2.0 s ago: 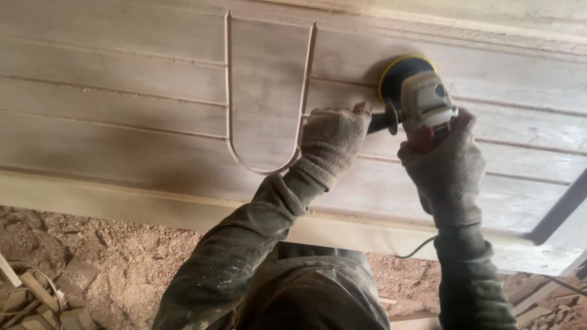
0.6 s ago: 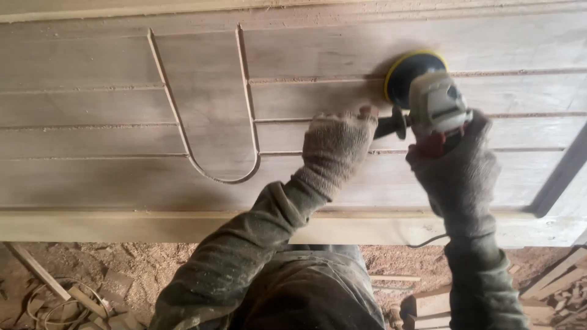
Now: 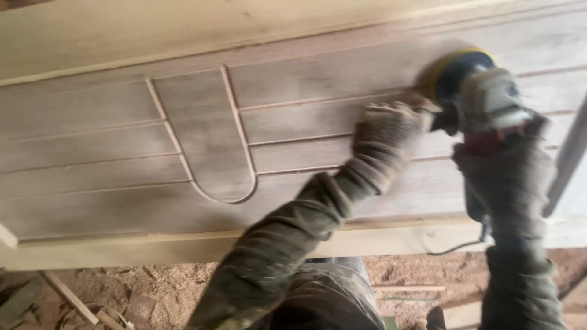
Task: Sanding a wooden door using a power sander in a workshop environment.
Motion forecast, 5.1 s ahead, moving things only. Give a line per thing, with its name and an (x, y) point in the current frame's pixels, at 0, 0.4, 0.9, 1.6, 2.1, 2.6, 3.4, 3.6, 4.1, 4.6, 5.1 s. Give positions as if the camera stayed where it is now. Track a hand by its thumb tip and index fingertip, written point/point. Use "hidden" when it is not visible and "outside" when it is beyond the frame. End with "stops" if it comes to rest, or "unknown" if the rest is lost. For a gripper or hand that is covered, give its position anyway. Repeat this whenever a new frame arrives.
grey and red power sander with yellow disc: (488, 112) (404, 118) (122, 155) (162, 170) (219, 165) (215, 161) outside (17, 167) (88, 129) outside outside
left hand: (419, 110)/(422, 109) (242, 181)/(226, 166) (37, 222)/(12, 225) (36, 210)/(4, 214) (37, 211)/(5, 214) (36, 215)/(4, 214) outside outside outside outside outside
right hand: (457, 150)/(523, 124) (384, 159)/(408, 125) (145, 185)/(144, 161) (171, 200)/(178, 180) (217, 193)/(234, 181) (212, 188)/(228, 179) (3, 207)/outside (38, 199)/(38, 180) (98, 156)/(105, 144) outside outside

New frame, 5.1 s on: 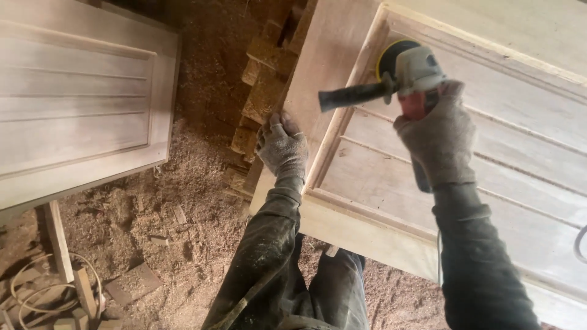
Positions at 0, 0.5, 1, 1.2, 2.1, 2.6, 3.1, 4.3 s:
grey and red power sander with yellow disc: (416, 78) (421, 69) (555, 149) (506, 156) (381, 145) (379, 119) (346, 202) (419, 195)
left hand: (285, 116)/(277, 116) (285, 115)/(277, 113) (283, 116)/(277, 113) (282, 117)/(277, 116) (344, 169)/(341, 142) (342, 145)/(342, 116) (309, 221)/(307, 200) (379, 211)/(383, 186)
right hand: (403, 120)/(435, 93) (406, 115)/(438, 87) (505, 171)/(560, 166) (474, 179)/(521, 171) (382, 177)/(404, 155) (381, 156)/(401, 131) (346, 223)/(369, 203) (403, 220)/(438, 208)

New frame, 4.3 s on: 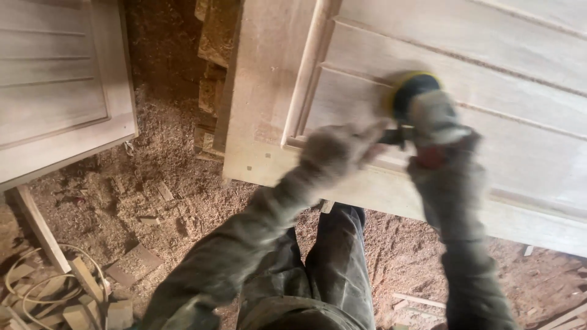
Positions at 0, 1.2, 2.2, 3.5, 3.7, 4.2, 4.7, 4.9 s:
grey and red power sander with yellow disc: (433, 124) outside (330, 155) (489, 189) (404, 171) (331, 155) (501, 173) (578, 200)
left hand: (385, 150)/(388, 119) (551, 203)/(562, 174) (296, 184)/(291, 157) (443, 200)/(451, 174) (362, 197)/(363, 167) (294, 188)/(289, 164) (451, 190)/(458, 168) (532, 210)/(542, 187)
right hand: (413, 159)/(456, 138) (531, 203)/(577, 198) (334, 185)/(356, 163) (449, 216)/(488, 200) (394, 201)/(428, 178) (335, 188)/(358, 160) (480, 208)/(515, 186) (544, 227)/outside

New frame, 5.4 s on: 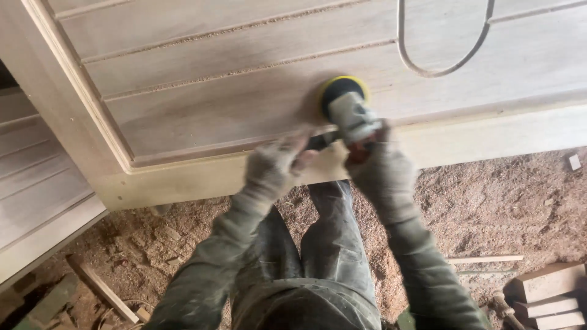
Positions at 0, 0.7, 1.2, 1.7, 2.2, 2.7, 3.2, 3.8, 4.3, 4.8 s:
grey and red power sander with yellow disc: (354, 121) (518, 143) (318, 256) (282, 189) (330, 179) (299, 172) (485, 160) (475, 182) (275, 209) (286, 198)
left hand: (317, 155)/(316, 129) (451, 172)/(456, 135) (228, 294)/(221, 270) (253, 208)/(247, 187) (290, 186)/(288, 178) (265, 182)/(261, 182) (422, 156)/(427, 150) (408, 183)/(413, 174) (239, 221)/(243, 219) (248, 209)/(253, 205)
right hand: (360, 156)/(386, 125) (472, 174)/(530, 165) (301, 270)/(336, 255) (275, 224)/(294, 205) (317, 207)/(345, 194) (297, 205)/(315, 186) (458, 180)/(503, 175) (446, 205)/(489, 200) (278, 233)/(295, 216) (282, 232)/(301, 211)

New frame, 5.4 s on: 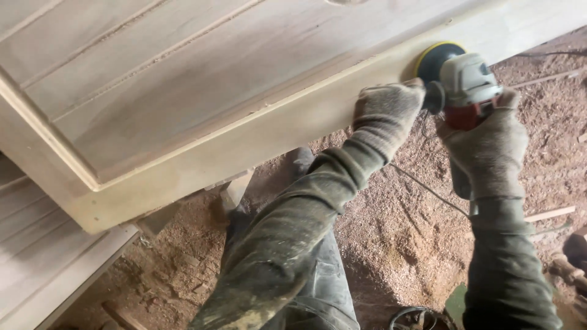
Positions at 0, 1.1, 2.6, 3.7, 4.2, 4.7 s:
grey and red power sander with yellow disc: (466, 87) (83, 212) (124, 235) (351, 278) outside outside
left hand: (390, 108)/(396, 97) (78, 231)/(83, 232) (98, 246)/(99, 245) (211, 276)/(204, 265) (114, 276)/(123, 265) (78, 314)/(92, 298)
right hand: (439, 124)/(487, 104) (94, 240)/(93, 219) (130, 255)/(138, 238) (325, 285)/(345, 281) unknown

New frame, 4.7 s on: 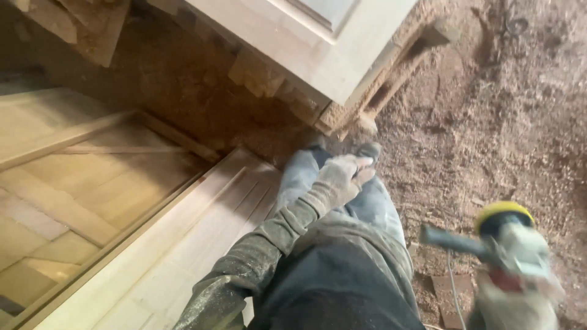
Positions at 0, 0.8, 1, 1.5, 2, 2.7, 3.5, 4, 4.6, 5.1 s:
grey and red power sander with yellow disc: (515, 257) (263, 61) (279, 55) (303, 64) (303, 56) (294, 60) outside outside (304, 42) (289, 66)
left hand: (372, 176)/(372, 166) (228, 73)/(239, 56) (242, 57)/(257, 45) (269, 55)/(286, 47) (271, 47)/(288, 36) (261, 45)/(278, 38) outside outside (268, 31)/(286, 23) (255, 53)/(272, 49)
right hand: (472, 294)/(504, 298) (253, 82)/(278, 74) (266, 82)/(289, 80) (287, 82)/(314, 86) (287, 77)/(313, 77) (275, 76)/(303, 84) (184, 5)/(212, 2) outside (280, 62)/(310, 67) (269, 84)/(297, 89)

